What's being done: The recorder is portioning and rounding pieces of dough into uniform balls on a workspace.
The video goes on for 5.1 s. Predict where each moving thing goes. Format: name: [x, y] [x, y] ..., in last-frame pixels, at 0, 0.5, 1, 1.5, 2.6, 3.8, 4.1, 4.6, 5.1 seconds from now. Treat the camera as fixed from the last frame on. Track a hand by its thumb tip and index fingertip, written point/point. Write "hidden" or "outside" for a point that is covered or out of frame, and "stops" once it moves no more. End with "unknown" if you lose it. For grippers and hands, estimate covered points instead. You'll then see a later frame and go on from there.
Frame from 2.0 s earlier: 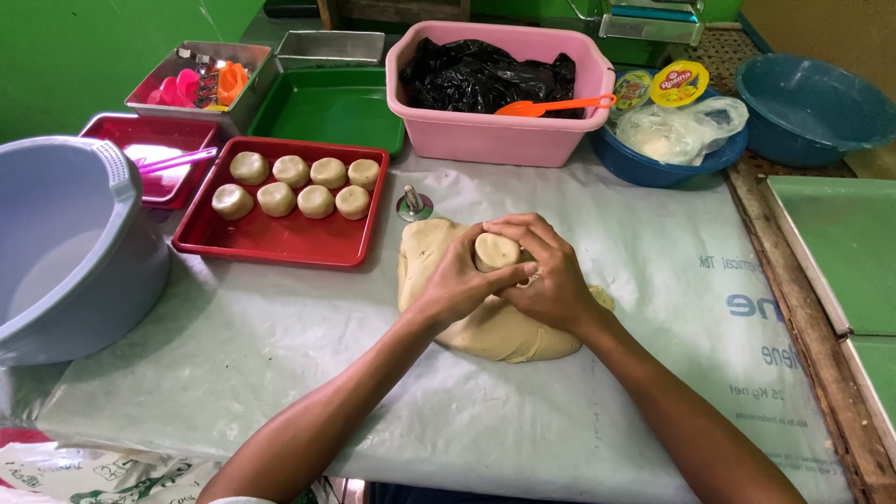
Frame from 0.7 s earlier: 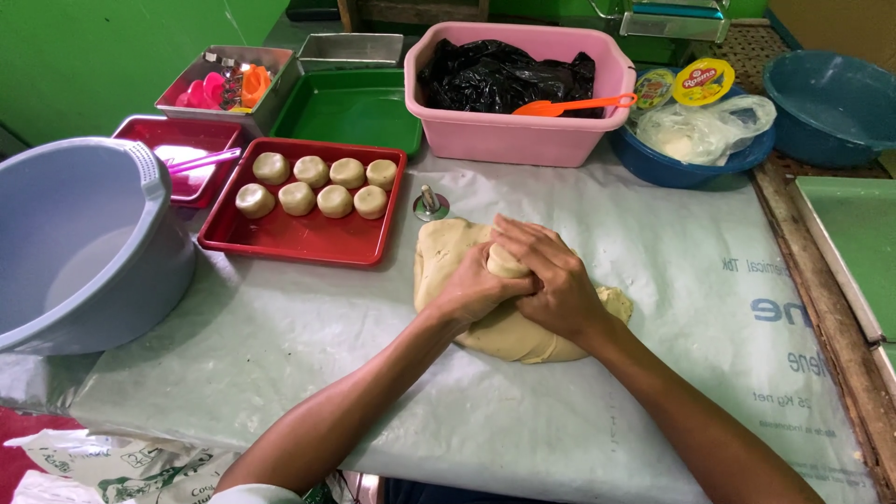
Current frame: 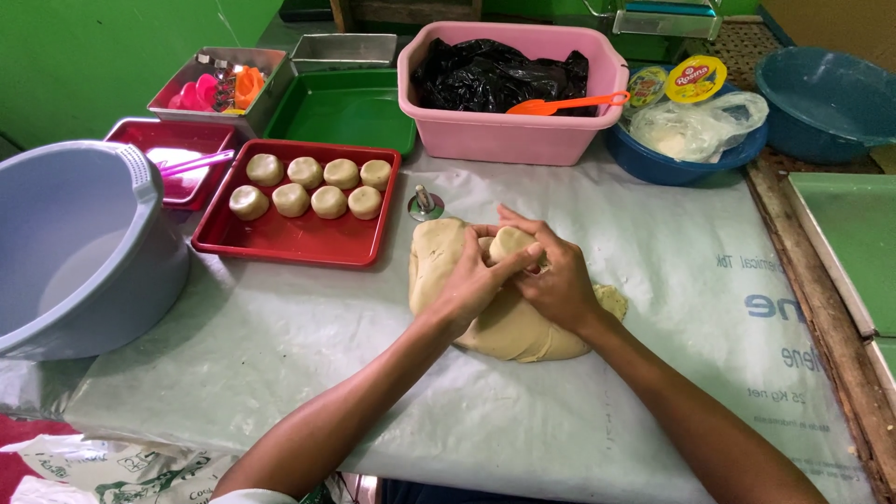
small round dough ball: [514, 249] [527, 261] [526, 264] [528, 264] [531, 263] [514, 257] [521, 268] [524, 258] [513, 242]
left hand: [538, 249]/[503, 232] [532, 266]/[495, 218] [529, 255]/[491, 220] [539, 266]/[501, 216] [547, 266]/[509, 219] [532, 270]/[493, 206] [525, 274]/[492, 210] [528, 258]/[496, 211] [527, 253]/[512, 216]
right hand: [499, 266]/[498, 224] [490, 278]/[494, 238] [485, 273]/[496, 231] [497, 274]/[499, 235] [503, 270]/[511, 254] [500, 261]/[497, 229] [487, 276]/[486, 244] [493, 272]/[498, 238] [501, 269]/[495, 208]

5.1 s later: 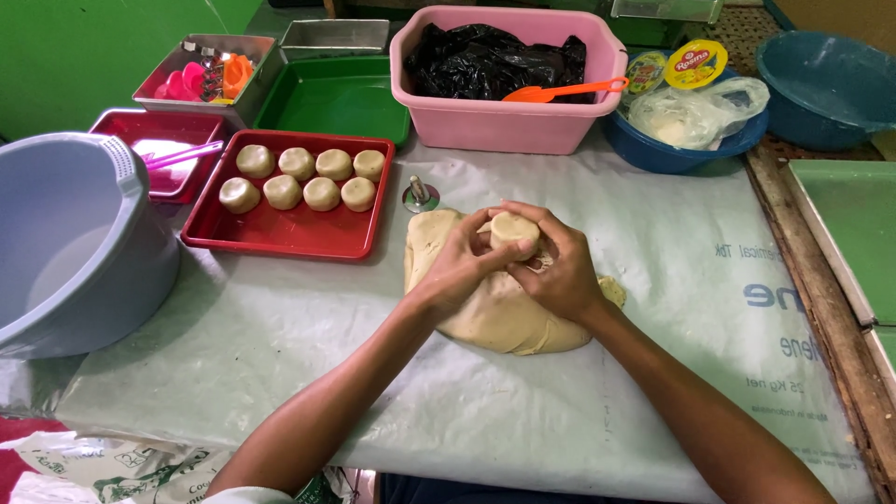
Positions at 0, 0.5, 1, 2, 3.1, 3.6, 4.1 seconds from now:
small round dough ball: [514, 234] [508, 249] [503, 253] [495, 250] [503, 247] [496, 248] [509, 235]
left hand: [528, 245]/[513, 207] [536, 273]/[521, 249] [524, 278]/[520, 267] [540, 277]/[527, 251] [536, 272]/[516, 238] [530, 268]/[520, 255] [523, 249]/[521, 240]
right hand: [502, 261]/[496, 199] [508, 252]/[493, 225] [500, 252]/[481, 235] [494, 264]/[477, 245] [505, 248]/[492, 227] [506, 253]/[480, 232] [518, 244]/[498, 218]

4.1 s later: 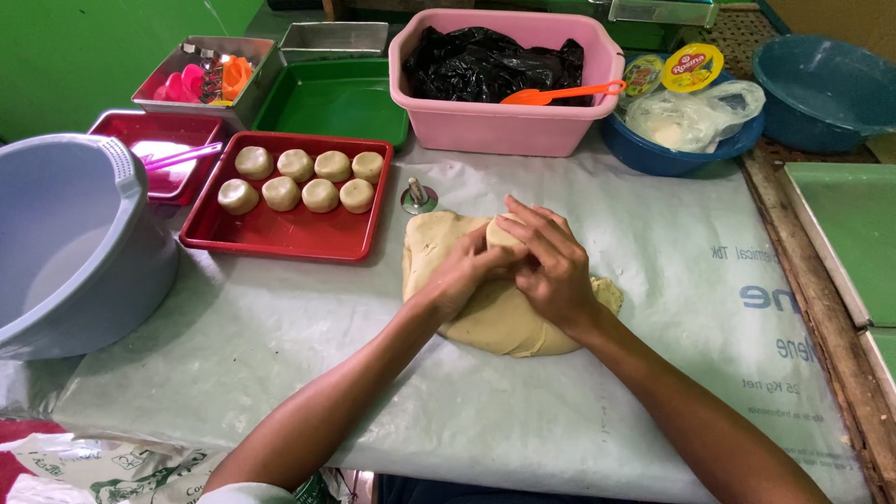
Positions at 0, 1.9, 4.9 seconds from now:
small round dough ball: [507, 237] [497, 257] [504, 251]
left hand: [521, 250]/[520, 241] [512, 226]/[512, 231] [521, 246]/[515, 224]

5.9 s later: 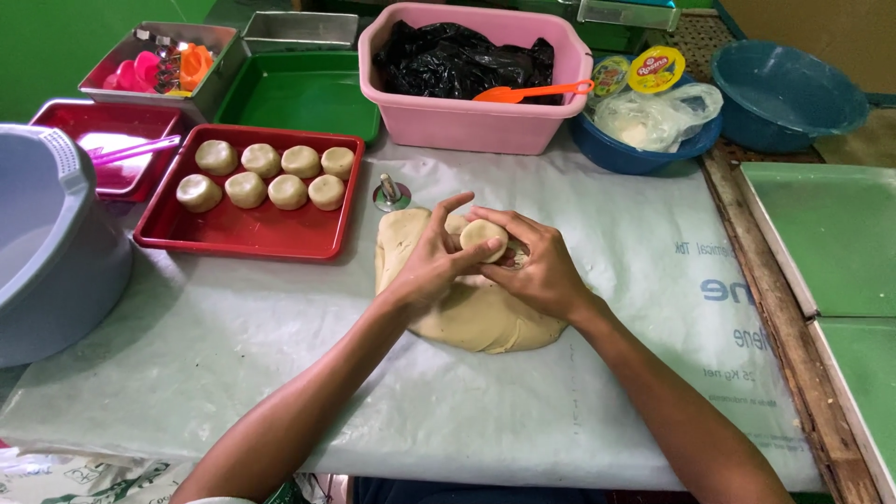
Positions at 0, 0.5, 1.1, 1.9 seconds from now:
small round dough ball: [483, 241] [490, 238] [492, 259] [482, 248]

